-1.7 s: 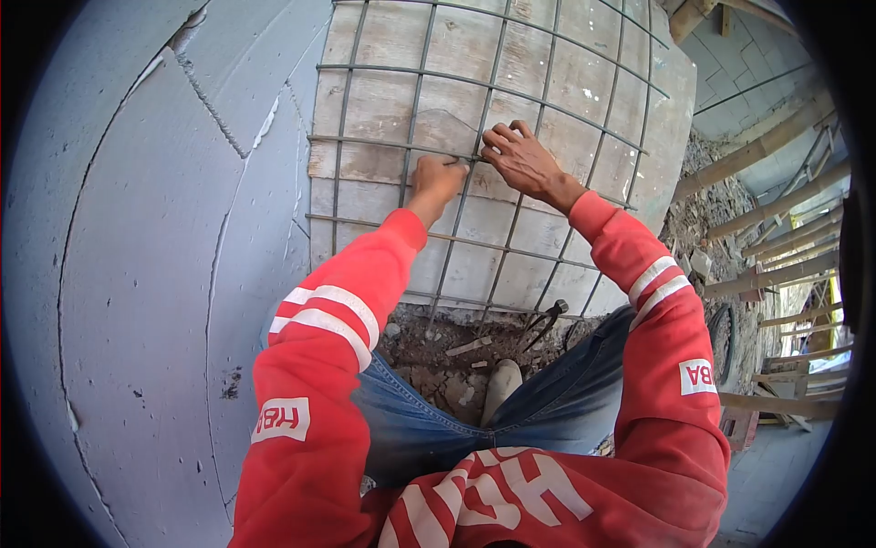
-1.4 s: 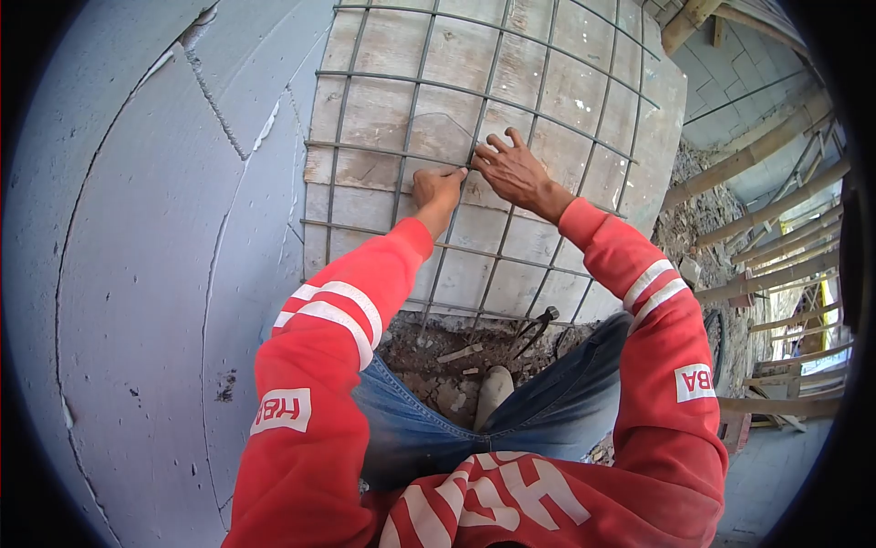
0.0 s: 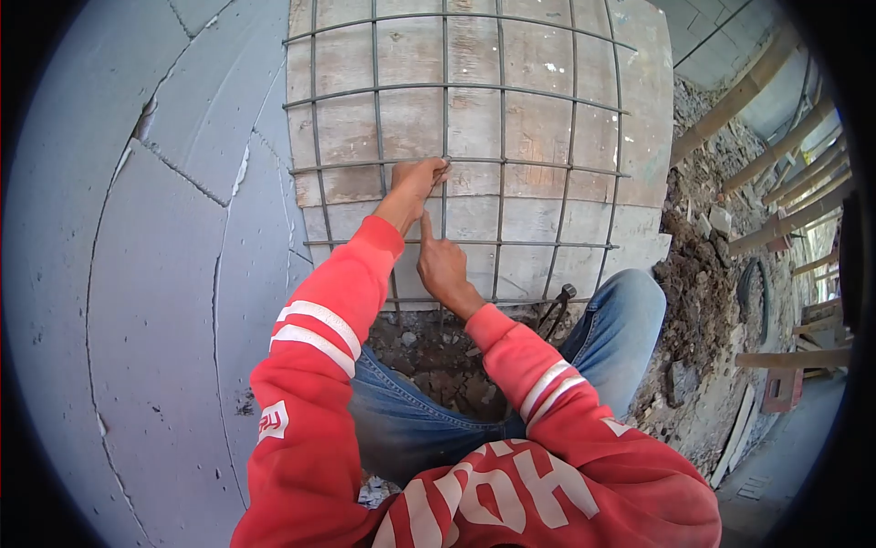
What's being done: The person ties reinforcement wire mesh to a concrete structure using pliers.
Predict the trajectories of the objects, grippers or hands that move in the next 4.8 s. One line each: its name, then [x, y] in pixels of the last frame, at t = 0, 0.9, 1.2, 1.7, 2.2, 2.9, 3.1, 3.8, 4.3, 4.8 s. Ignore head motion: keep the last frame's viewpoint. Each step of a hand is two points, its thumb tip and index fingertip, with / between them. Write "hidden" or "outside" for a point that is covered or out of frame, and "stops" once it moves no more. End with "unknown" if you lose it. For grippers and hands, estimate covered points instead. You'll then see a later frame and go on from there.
metal end-cutting pliers: [557, 310] [557, 310] [557, 310] [563, 303] [612, 285] [702, 244] [713, 184] [504, 129] [493, 130] [488, 128]
thin tie wire: [443, 185] [445, 147] [436, 151] [448, 172] [463, 176] [477, 188] [478, 186] [506, 192] [488, 185] [489, 181]
left hand: [443, 162]/[445, 162] [438, 152]/[437, 138] [432, 148]/[426, 132] [485, 171]/[490, 160] [497, 228]/[477, 205] [519, 233]/[506, 222] [510, 225]/[504, 220] [551, 254]/[524, 220] [573, 231]/[560, 226] [577, 234]/[535, 200]
right hand: [426, 251]/[429, 214] [633, 275]/[615, 289] [621, 296]/[604, 306] [618, 290]/[602, 298] [630, 268]/[616, 276] [713, 244]/[699, 245] [741, 156]/[715, 137] [505, 142]/[497, 131] [478, 163]/[478, 141] [474, 147]/[480, 145]

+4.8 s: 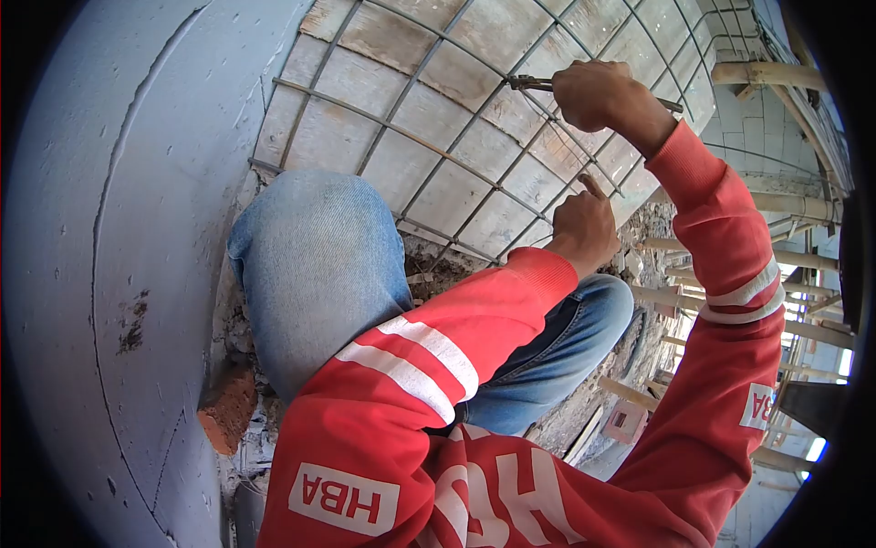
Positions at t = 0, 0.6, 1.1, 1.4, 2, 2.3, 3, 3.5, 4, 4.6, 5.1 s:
metal end-cutting pliers: [582, 90] [579, 85] [565, 109] [569, 112] [585, 111] [588, 92] [591, 90] [592, 104] [584, 123] [596, 86] [593, 89]
thin tie wire: [556, 134] [555, 133] [571, 145] [541, 117] [602, 69] [583, 67] hidden hidden hidden hidden hidden
left hand: [602, 229]/[577, 176] [604, 233]/[575, 177] [628, 248]/[615, 223] [648, 182]/[625, 165] unknown
right hand: [579, 101]/[574, 100] [565, 95]/[560, 88] [582, 116]/[578, 103] [584, 125]/[591, 98] [588, 135]/[599, 114] [600, 104]/[594, 83] [592, 101]/[603, 100] [609, 111]/[609, 117] [579, 156]/[596, 143] [605, 104]/[625, 97] [624, 116]/[621, 80]

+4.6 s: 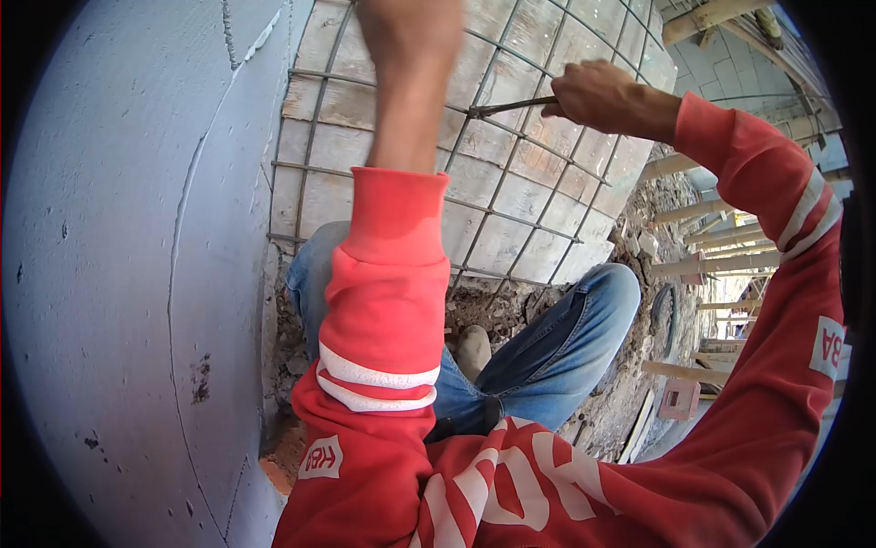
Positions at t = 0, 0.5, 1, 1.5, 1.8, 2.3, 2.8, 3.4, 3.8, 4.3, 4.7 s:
metal end-cutting pliers: [537, 103] [534, 109] [523, 93] [527, 96] [530, 98] [560, 80] [558, 111] [555, 160] [549, 186] [513, 228] [503, 228]
thin tie wire: hidden hidden hidden hidden hidden hidden hidden [570, 138] [543, 129] [549, 169] [606, 81]
left hand: outside [542, 110]/[542, 83] [560, 86]/[549, 72] [568, 104]/[546, 87] [575, 90]/[559, 79] [567, 101]/[540, 36] [532, 41]/[481, 16] [595, 128]/[577, 134] [566, 109]/[550, 118] [574, 135]/[567, 146] [635, 42]/[624, 45]
right hand: [555, 112]/[572, 99] [573, 118]/[562, 86] [560, 75]/[558, 68] [560, 71]/[550, 52] [585, 95]/[585, 90] [584, 118]/[581, 101] [606, 156]/[584, 143] [589, 197]/[580, 182] [566, 219]/[556, 215] [559, 242]/[562, 232] [600, 193]/[589, 157]

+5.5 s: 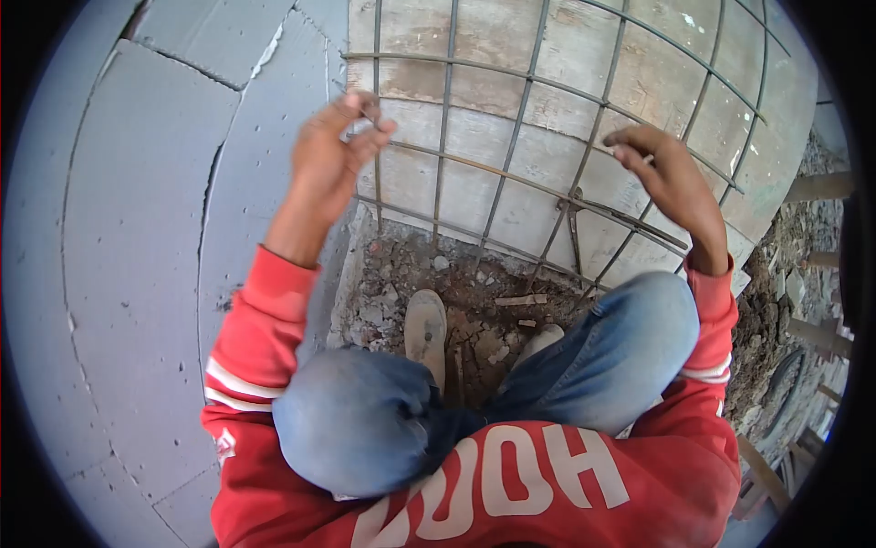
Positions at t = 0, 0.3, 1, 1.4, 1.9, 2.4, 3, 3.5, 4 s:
thin tie wire: [367, 121] [486, 201] [441, 216] [437, 250] [449, 245] [446, 241] [442, 237] [439, 234] [433, 231]
left hand: [356, 97]/[374, 99] [470, 169]/[488, 172] [431, 200]/[437, 197] [424, 228]/[429, 241] [439, 239]/[427, 230] [437, 237]/[437, 233] [430, 226]/[435, 226] [428, 225]/[429, 225] [427, 223]/[427, 225]
right hand: [623, 142]/[613, 141] [562, 198]/[564, 153] [450, 219]/[447, 213] [446, 260]/[443, 253] [458, 259]/[455, 252] [460, 251]/[459, 240] [456, 240]/[451, 228] [449, 231]/[442, 235] [440, 239]/[439, 249]

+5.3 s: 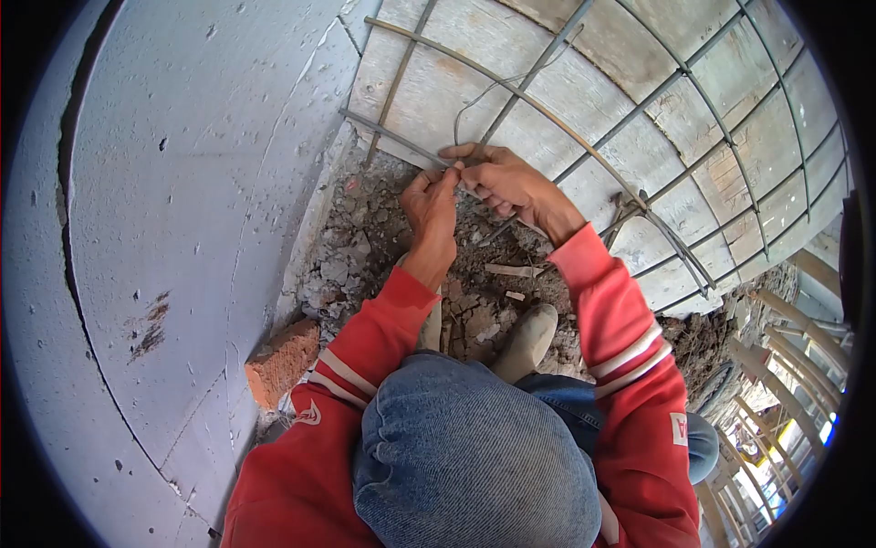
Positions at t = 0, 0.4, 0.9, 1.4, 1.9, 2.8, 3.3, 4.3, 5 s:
thin tie wire: [486, 90] [483, 98] [475, 165] [504, 94] [516, 159] [477, 178] [483, 128] [463, 179] [466, 184]
left hand: [453, 166]/[454, 174] [457, 164]/[455, 170] [457, 166]/[454, 171] [432, 171]/[446, 171] [443, 174]/[451, 174] [440, 193]/[447, 182] [475, 176]/[463, 174] [461, 168]/[463, 175] [450, 183]/[478, 193]
right hand: [462, 172]/[444, 162] [466, 186]/[452, 159] [490, 202]/[476, 167] [490, 186]/[488, 170] [490, 183]/[486, 179] [418, 183]/[421, 181] [434, 119]/[438, 115] [526, 242]/[558, 259] [666, 219]/[665, 226]

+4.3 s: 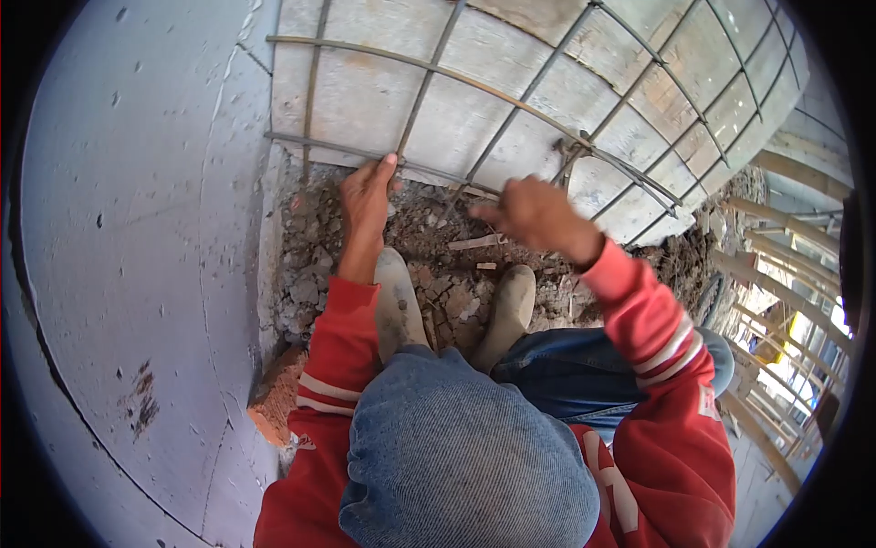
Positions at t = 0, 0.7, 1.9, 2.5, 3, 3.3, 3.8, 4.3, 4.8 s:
metal end-cutting pliers: [600, 173] [598, 168] [547, 234] [465, 237] [424, 224] [441, 244] [435, 266] [446, 254] [434, 260]
thin tie wire: [400, 167] [404, 171] [397, 193] [389, 198] [386, 199] hidden hidden hidden hidden
left hand: [395, 157]/[400, 163] [388, 175]/[418, 177] [394, 196]/[397, 190] [385, 207]/[388, 202] [369, 217]/[373, 210] [307, 198]/[321, 196] [415, 173]/[440, 186] [431, 190]/[436, 188] [424, 198]/[436, 205]
right hand: [478, 211]/[515, 220] [614, 152]/[615, 160] [545, 244]/[514, 221] [451, 240]/[438, 231] [424, 246]/[436, 229] [417, 241]/[424, 233] [421, 252]/[411, 257] [441, 273]/[453, 254] [432, 270]/[412, 281]

